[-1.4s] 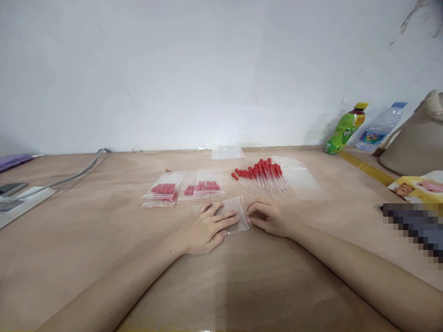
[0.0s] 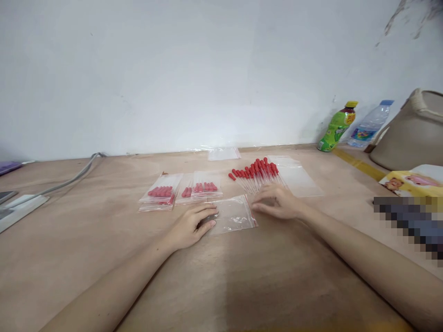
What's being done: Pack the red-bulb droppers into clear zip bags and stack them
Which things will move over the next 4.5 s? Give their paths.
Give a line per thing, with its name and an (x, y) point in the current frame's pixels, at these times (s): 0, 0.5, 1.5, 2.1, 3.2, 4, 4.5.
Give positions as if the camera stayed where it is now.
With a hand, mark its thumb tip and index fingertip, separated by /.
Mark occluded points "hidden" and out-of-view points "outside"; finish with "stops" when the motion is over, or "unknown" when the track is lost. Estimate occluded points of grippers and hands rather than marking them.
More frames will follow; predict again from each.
red-bulb dropper: hidden hidden (248, 205) (239, 216) (230, 223) stops
left hand: (214, 222)/(221, 213) (215, 223)/(222, 213) (215, 231)/(222, 209) stops
right hand: (255, 207)/(254, 207) (254, 173)/(254, 173) (261, 198)/(254, 195) (253, 214)/(251, 208) (251, 191)/(253, 193) unknown

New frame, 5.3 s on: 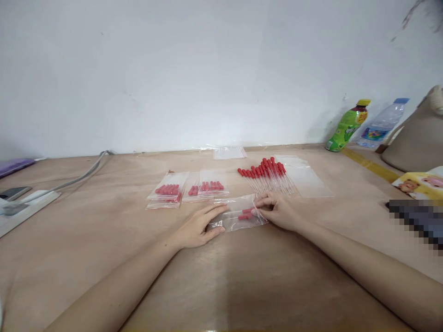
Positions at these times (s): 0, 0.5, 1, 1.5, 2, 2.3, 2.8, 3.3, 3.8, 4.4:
red-bulb dropper: hidden hidden (246, 178) (251, 174) (271, 192) (268, 197) (252, 207) (240, 212) (235, 214) (235, 214)
right hand: (254, 210)/(253, 212) (263, 196)/(260, 197) (241, 174)/(245, 174) (250, 172)/(251, 176) (269, 188)/(280, 182) (267, 192)/(272, 188) (260, 210)/(253, 207) (255, 209)/(253, 208) (257, 199)/(253, 199) (242, 170)/(244, 171)

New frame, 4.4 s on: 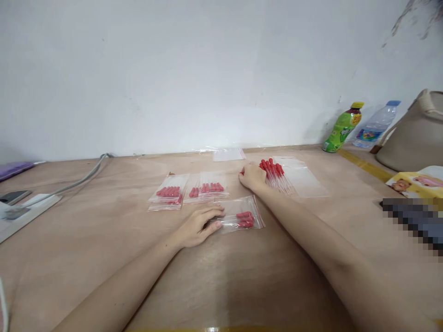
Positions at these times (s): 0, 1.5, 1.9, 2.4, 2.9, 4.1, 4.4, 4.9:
red-bulb dropper: (246, 178) (234, 213) (234, 213) (234, 213) (234, 213) hidden hidden hidden
red-bulb dropper: hidden (253, 181) (251, 181) (267, 187) (261, 195) (232, 208) (233, 209) hidden
left hand: (221, 224)/(226, 216) (222, 226)/(229, 211) stops
right hand: (241, 172)/(243, 172) (258, 192)/(258, 195) (248, 180)/(252, 182) (264, 176)/(271, 166) (265, 188)/(269, 186) (249, 206)/(244, 208) (251, 210)/(245, 211) (251, 215)/(253, 207)

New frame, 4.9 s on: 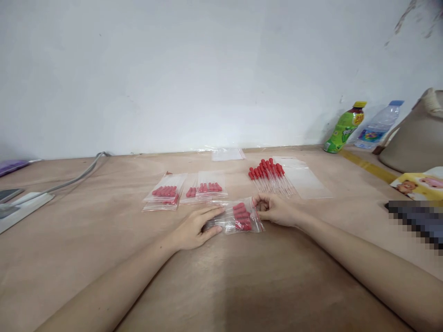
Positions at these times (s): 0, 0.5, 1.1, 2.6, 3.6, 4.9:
clear zip bag: (235, 216) (239, 215) (203, 182) (191, 186) stops
clear zip bag: (309, 183) (309, 183) (309, 183) (233, 198) (238, 228) (238, 224)
red-bulb dropper: hidden hidden hidden hidden (255, 173) (248, 223)
left hand: (220, 228)/(228, 209) (212, 207)/(212, 192) (184, 190)/(181, 176) (214, 216)/(218, 193) (225, 244)/(234, 226) (226, 240)/(235, 212)
right hand: (250, 217)/(253, 209) (251, 208)/(251, 208) (209, 180)/(211, 178) (236, 208)/(237, 209) (253, 172)/(257, 179) (259, 226)/(252, 220)

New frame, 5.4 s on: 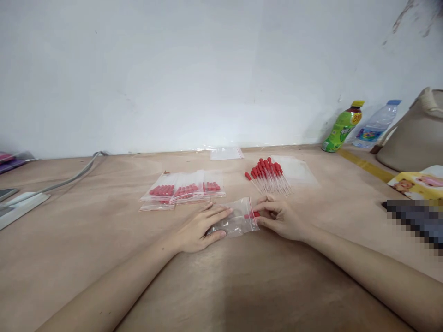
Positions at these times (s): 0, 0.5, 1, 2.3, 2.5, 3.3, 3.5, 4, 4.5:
red-bulb dropper: (243, 218) (245, 219) (242, 220) (240, 226) stops
red-bulb dropper: (254, 184) (254, 184) (254, 184) (278, 186) (273, 190) (239, 222) stops
red-bulb dropper: hidden hidden hidden hidden hidden hidden hidden (264, 173) (275, 171)
left hand: (225, 233)/(235, 210) (221, 231)/(230, 218) (221, 231)/(231, 218) (221, 233)/(233, 216) (222, 233)/(233, 214) (222, 234)/(232, 211) (223, 234)/(232, 217) stops
right hand: (255, 219)/(250, 216) (258, 220)/(254, 220) (258, 217)/(259, 220) (277, 165)/(274, 161) (279, 175)/(277, 172) (256, 216)/(251, 218) (263, 196)/(263, 197) (261, 170)/(265, 177) (266, 177)/(273, 165)

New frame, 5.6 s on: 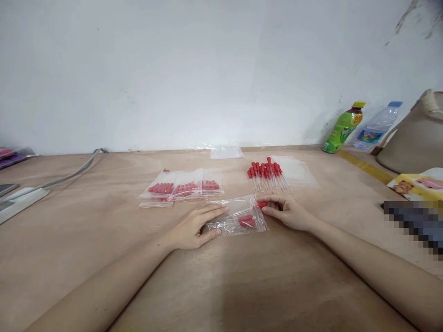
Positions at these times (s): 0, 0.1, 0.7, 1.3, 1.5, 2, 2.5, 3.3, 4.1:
red-bulb dropper: (253, 207) (248, 212) (234, 216) (234, 216) (234, 216) (234, 216) (234, 216) hidden hidden
red-bulb dropper: hidden hidden hidden (262, 175) (264, 174) (270, 187) (249, 203) (237, 210) (233, 212)
right hand: (262, 210)/(258, 203) (261, 211)/(258, 204) (256, 203)/(255, 208) (256, 173)/(262, 169) (257, 172)/(263, 163) (265, 185)/(278, 170) (257, 199)/(259, 198) (252, 204)/(252, 202) (264, 186)/(264, 184)

